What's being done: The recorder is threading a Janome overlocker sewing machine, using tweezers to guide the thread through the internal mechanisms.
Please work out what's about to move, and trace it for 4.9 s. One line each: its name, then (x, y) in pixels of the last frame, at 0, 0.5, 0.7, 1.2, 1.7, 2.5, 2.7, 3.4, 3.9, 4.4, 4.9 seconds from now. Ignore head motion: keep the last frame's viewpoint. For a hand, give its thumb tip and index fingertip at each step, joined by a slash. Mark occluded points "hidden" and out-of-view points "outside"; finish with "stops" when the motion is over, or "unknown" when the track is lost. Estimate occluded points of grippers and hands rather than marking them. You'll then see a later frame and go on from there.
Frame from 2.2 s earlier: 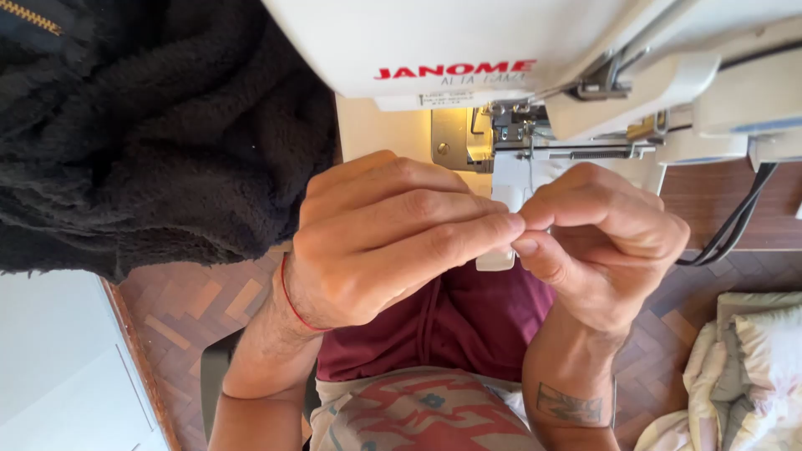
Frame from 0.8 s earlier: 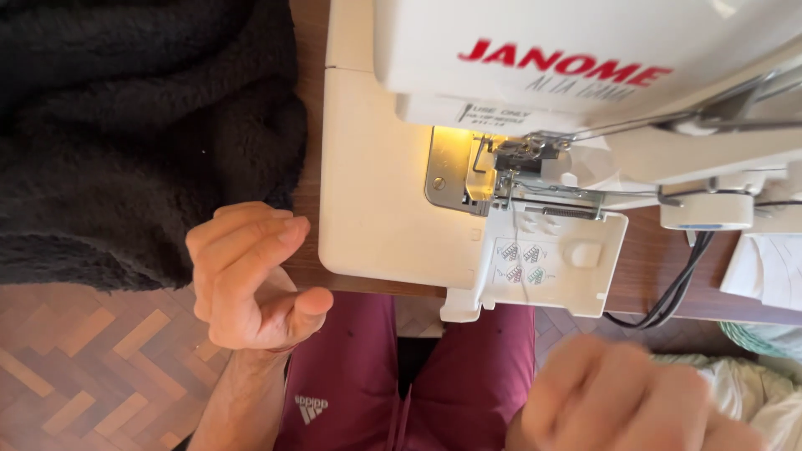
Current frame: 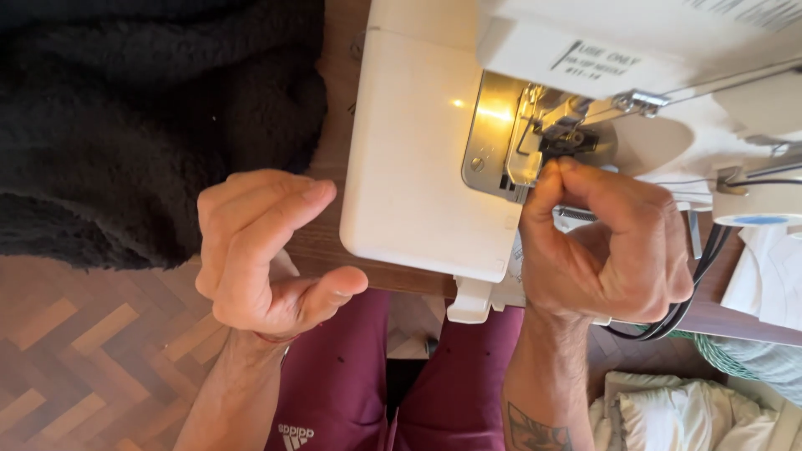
thin dark thread: (546, 165) (547, 155) (546, 154) (548, 148) (548, 141) hidden hidden hidden hidden hidden hidden
left hand: (372, 278)/(317, 193) (373, 277)/(313, 194) (373, 277)/(314, 194) (374, 277)/(311, 194) (372, 276)/(311, 194) (579, 177)/(612, 115) (586, 174)/(654, 94) (603, 154)/(689, 90) (599, 156)/(695, 114) (592, 130)/(681, 65) (641, 144)/(707, 136)
right hand: (559, 151)/(579, 167) (559, 148)/(573, 165) (561, 152)/(571, 165) (561, 147)/(574, 161) (563, 143)/(573, 156) (578, 136)/(584, 158) (583, 143)/(593, 165) (577, 182)/(683, 144) (579, 199)/(669, 142) (581, 209)/(679, 148) (591, 245)/(705, 195)

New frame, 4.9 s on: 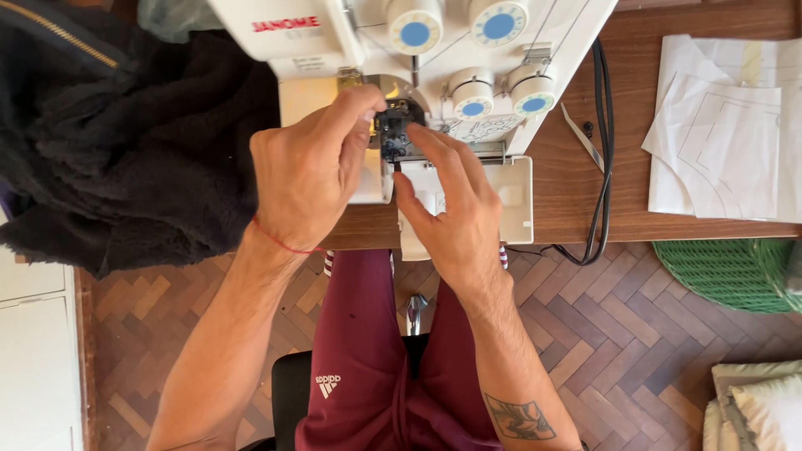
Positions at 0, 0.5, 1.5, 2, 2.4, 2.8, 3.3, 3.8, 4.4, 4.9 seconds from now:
left hand: (368, 112)/(376, 98) (370, 87)/(374, 65) (319, 87)/(351, 59) (310, 83)/(302, 66) (324, 130)/(301, 135) (322, 136)/(299, 137) (322, 138)/(306, 122) (318, 134)/(305, 105) (346, 130)/(361, 57) (342, 124)/(368, 43)
right hand: (404, 177)/(416, 126) (403, 164)/(398, 105) (400, 160)/(397, 111) (422, 186)/(436, 146) (407, 171)/(416, 153) (408, 139)/(414, 128) (403, 118)/(404, 111) (408, 161)/(405, 106) (405, 151)/(395, 98) (402, 168)/(399, 103)

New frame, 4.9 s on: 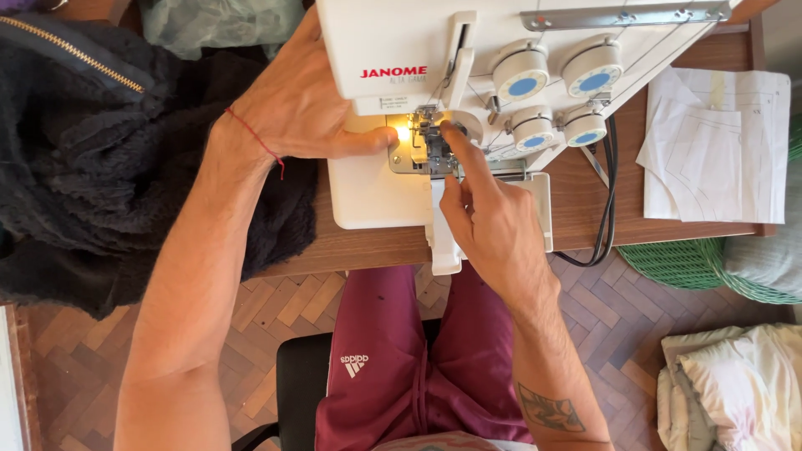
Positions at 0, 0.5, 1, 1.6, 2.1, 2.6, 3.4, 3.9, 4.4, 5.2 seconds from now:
thin dark thread: hidden hidden (441, 150) (452, 143) (450, 148) (441, 195) hidden hidden hidden hidden
left hand: (397, 143)/(421, 64) (382, 149)/(383, 81) (352, 169)/(338, 77) (353, 184)/(330, 73) (357, 181)/(329, 76) (337, 176)/(311, 66) (363, 170)/(342, 84) (370, 169)/(357, 126) (404, 203)/(398, 105) (408, 192)/(404, 90)
right hand: (454, 184)/(456, 122) (460, 187)/(466, 160) (447, 157)/(454, 151) (461, 148)/(464, 148) (458, 159)/(461, 153) (445, 208)/(449, 197) (453, 210)/(462, 185) (487, 218)/(495, 196) (617, 147)/(609, 138) (579, 102)/(582, 68)

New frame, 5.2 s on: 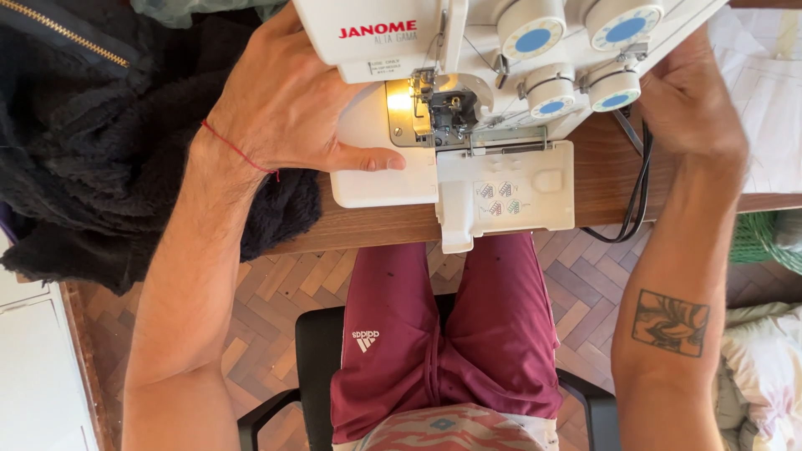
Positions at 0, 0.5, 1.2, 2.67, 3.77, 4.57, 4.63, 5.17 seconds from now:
metal tweezers: (629, 130) (629, 130) (629, 130) hidden (677, 131) (462, 153) (459, 152) (448, 153)
left hand: (405, 170)/(399, 50) (404, 182)/(395, 57) (402, 168)/(374, 64) (390, 156)/(367, 64) (405, 200)/(373, 142) (405, 216)/(370, 161) stops
right hand: (611, 57)/(617, 14) (594, 63)/(618, 32) (609, 99)/(635, 62) unknown

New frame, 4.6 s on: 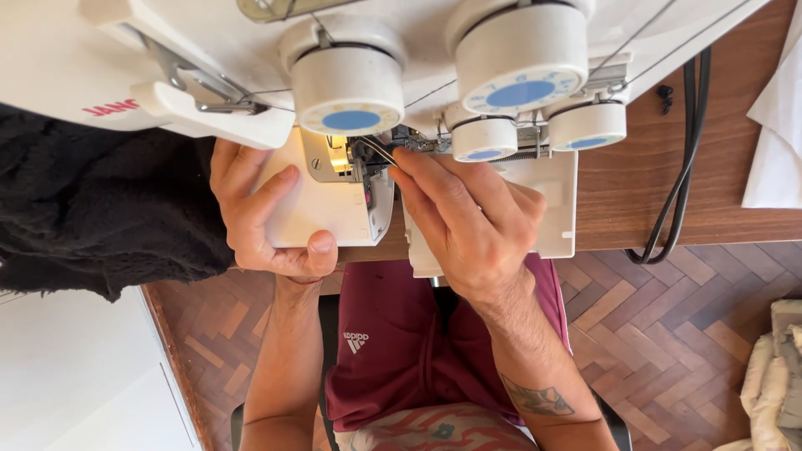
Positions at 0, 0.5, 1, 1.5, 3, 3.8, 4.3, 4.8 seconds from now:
metal tweezers: (388, 158) (386, 155) (426, 168) (464, 200) (696, 169) (611, 166) stops
thin dark thread: hidden hidden hidden (409, 168) hidden (398, 127) (419, 150) (404, 163)
left hand: (328, 235)/(287, 166) (332, 239)/(291, 167) (340, 231)/(289, 168) (360, 216)/(311, 212) (337, 265)/(286, 246) (257, 282)/(227, 271) (325, 263)/(277, 250) (369, 190)/(372, 159)
right hand: (400, 169)/(409, 151) (395, 159)/(405, 155) (420, 167)/(434, 162) (443, 193)/(460, 188) (685, 178)/(693, 171) (414, 129)/(398, 128) (431, 140)/(435, 149) (428, 162)/(422, 161)

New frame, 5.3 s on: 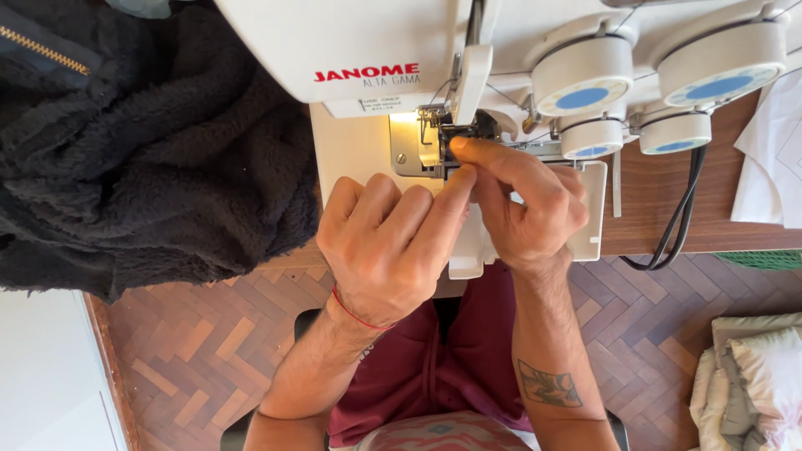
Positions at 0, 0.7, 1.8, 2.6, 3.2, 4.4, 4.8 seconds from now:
thin dark thread: (471, 164) (477, 176) (481, 200) (485, 198) (495, 229) (456, 210) (461, 215)
left hand: (461, 194)/(460, 162) (457, 192)/(467, 168) (460, 205)/(463, 182) (489, 239)/(498, 207) (499, 269)/(515, 247) (462, 270)/(440, 258) (439, 257)/(403, 218)
right hand: (473, 152)/(475, 152) (481, 188)/(522, 186) (474, 210)/(501, 159) (525, 210)/(536, 203) (558, 263)/(573, 265) (461, 250)/(478, 245) (496, 271)/(495, 264)

